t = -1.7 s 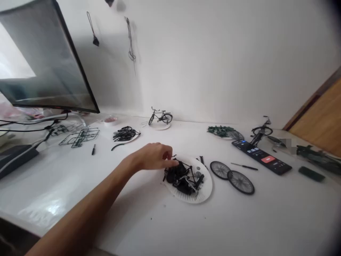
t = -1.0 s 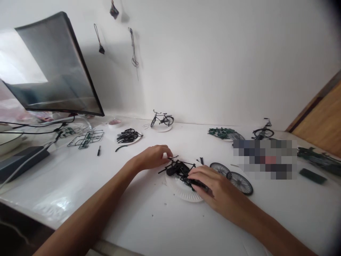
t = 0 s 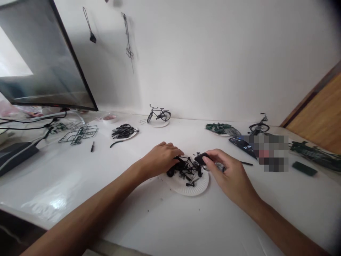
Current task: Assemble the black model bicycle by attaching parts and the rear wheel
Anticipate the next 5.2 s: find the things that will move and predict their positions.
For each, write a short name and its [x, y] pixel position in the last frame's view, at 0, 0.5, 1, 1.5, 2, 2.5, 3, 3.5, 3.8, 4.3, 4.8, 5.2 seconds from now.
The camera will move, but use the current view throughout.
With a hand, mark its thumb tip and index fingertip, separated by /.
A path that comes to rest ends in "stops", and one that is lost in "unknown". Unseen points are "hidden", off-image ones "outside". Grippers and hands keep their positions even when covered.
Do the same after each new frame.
black model bicycle frame: [186, 164] [183, 162] [181, 149] [184, 150] [195, 151] [202, 161] [196, 170] [198, 172] [196, 173] [207, 167] [203, 176] [195, 180]
black square model pannier: [201, 158] [198, 168] hidden hidden hidden hidden hidden hidden hidden hidden hidden hidden
left hand: [179, 159]/[184, 156] [174, 153]/[181, 149] [169, 149]/[181, 138] [174, 146]/[180, 142] [191, 155]/[188, 152] [198, 162]/[196, 159] [174, 166]/[175, 172] [177, 164]/[175, 170] [176, 164]/[177, 173] [179, 163]/[178, 167] [184, 155]/[188, 151] [194, 164]/[196, 162]
right hand: [206, 157]/[205, 157] [203, 161]/[199, 160] [200, 163]/[195, 164] [201, 164]/[196, 165] [200, 162]/[198, 154] [215, 159]/[197, 148] [196, 167]/[188, 167] [197, 169]/[189, 168] [194, 171]/[186, 170] [203, 162]/[196, 161] [192, 171]/[192, 173] [192, 174]/[193, 181]

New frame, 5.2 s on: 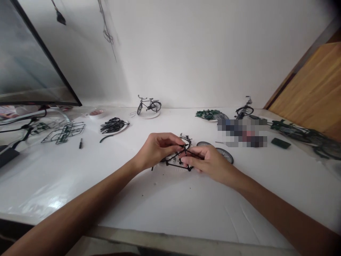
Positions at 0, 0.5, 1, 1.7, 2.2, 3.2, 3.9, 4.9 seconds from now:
black model bicycle frame: [180, 159] [180, 160] [181, 160] [181, 160] [182, 160] [182, 162] [183, 163] [195, 152]
right hand: [182, 158]/[183, 164] [182, 154]/[183, 164] [183, 154]/[184, 165] [184, 153]/[186, 165] [185, 154]/[186, 166] [184, 155]/[188, 168] [184, 155]/[186, 167] [187, 150]/[195, 161]

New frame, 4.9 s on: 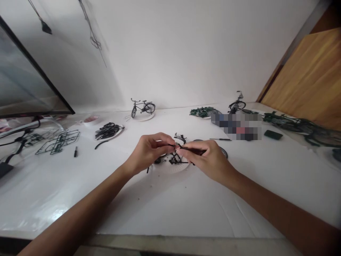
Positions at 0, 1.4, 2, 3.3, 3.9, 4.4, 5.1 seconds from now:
black model bicycle frame: [186, 151] [188, 158] [194, 163] [186, 159] [193, 134] [182, 170] [179, 170]
left hand: [175, 148]/[175, 146] [176, 157]/[175, 147] [177, 163]/[173, 153] [177, 159]/[177, 149] [150, 135]/[151, 134] [143, 142]/[148, 139] [145, 149]/[150, 147]
right hand: [178, 150]/[187, 160] [181, 150]/[185, 155] [180, 155]/[188, 160] [181, 145]/[184, 155] [193, 131]/[196, 129] [177, 154]/[174, 156] [177, 163]/[173, 158]

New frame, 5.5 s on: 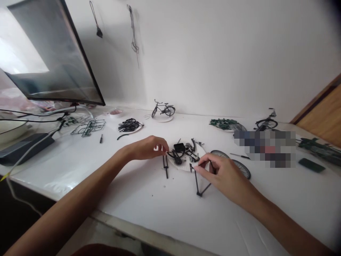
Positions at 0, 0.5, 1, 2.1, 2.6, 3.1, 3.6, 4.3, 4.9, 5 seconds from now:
black model bicycle frame: [201, 178] [208, 193] [205, 192] [190, 184] [191, 192] stops
black model bicycle fork: [166, 166] [166, 166] [166, 166] [166, 166] [166, 166] [172, 171] stops
black curved model handlebar: hidden hidden [176, 155] [175, 158] [168, 153] [165, 161] hidden hidden [161, 164] [161, 164]
left hand: [164, 154]/[168, 153] [172, 155]/[175, 156] [175, 147]/[174, 146] [171, 148]/[170, 150] [164, 147]/[163, 149] [170, 151]/[173, 152] [177, 159]/[179, 160] [181, 168]/[187, 162] [172, 151]/[176, 147] [174, 151]/[176, 146]
right hand: [196, 166]/[200, 168] [199, 172]/[211, 182] [197, 171]/[208, 182] [197, 169]/[210, 184] [201, 194]/[209, 200] [219, 154]/[217, 155] [204, 167]/[195, 161] [200, 171]/[192, 161] [201, 173]/[193, 166] [201, 173]/[191, 167]

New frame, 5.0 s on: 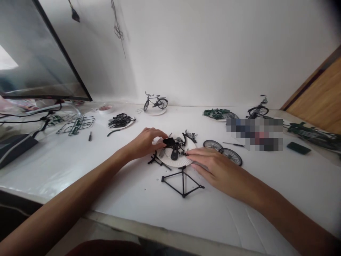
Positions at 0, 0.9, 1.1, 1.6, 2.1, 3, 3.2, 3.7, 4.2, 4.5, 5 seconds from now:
small black rectangular model case: [169, 142] [151, 143] [151, 142] [151, 142] [151, 142] [152, 139] [153, 139] hidden hidden hidden hidden
left hand: [167, 144]/[169, 138] [154, 135]/[158, 135] [158, 137]/[161, 138] [164, 144]/[167, 143] [161, 143]/[164, 143] [148, 141]/[156, 140] [147, 142]/[157, 138] [157, 154]/[167, 153] [162, 152]/[169, 152] [167, 159]/[173, 158] [163, 149]/[170, 154]
right hand: [194, 163]/[184, 158] [195, 160]/[186, 156] [195, 160]/[184, 155] [192, 162]/[183, 159] [194, 160]/[185, 159] [196, 158]/[188, 155] [198, 157]/[189, 155] [198, 158]/[192, 157] [194, 164]/[191, 154] [194, 165]/[190, 154] [193, 166]/[197, 164]

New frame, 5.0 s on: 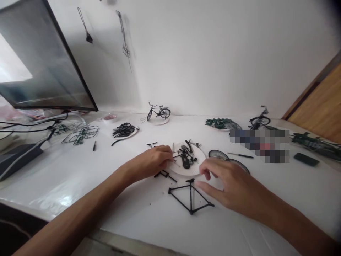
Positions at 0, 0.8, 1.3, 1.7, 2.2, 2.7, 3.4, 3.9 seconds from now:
black model bicycle frame: [190, 198] [187, 193] [186, 212] [186, 208] [186, 207] [187, 209] [187, 211] [188, 207]
left hand: [167, 161]/[174, 166] [169, 155]/[176, 154] [163, 204]/[167, 201] [170, 197]/[177, 200] [172, 198]/[177, 202] [175, 199]/[177, 200] [174, 199]/[179, 201] [174, 198]/[176, 195]
right hand: [199, 179]/[202, 176] [198, 196]/[204, 209] [193, 223]/[184, 197] [193, 219]/[182, 195] [192, 220]/[182, 196] [194, 227]/[183, 199] [194, 229]/[181, 198] [194, 230]/[187, 199]

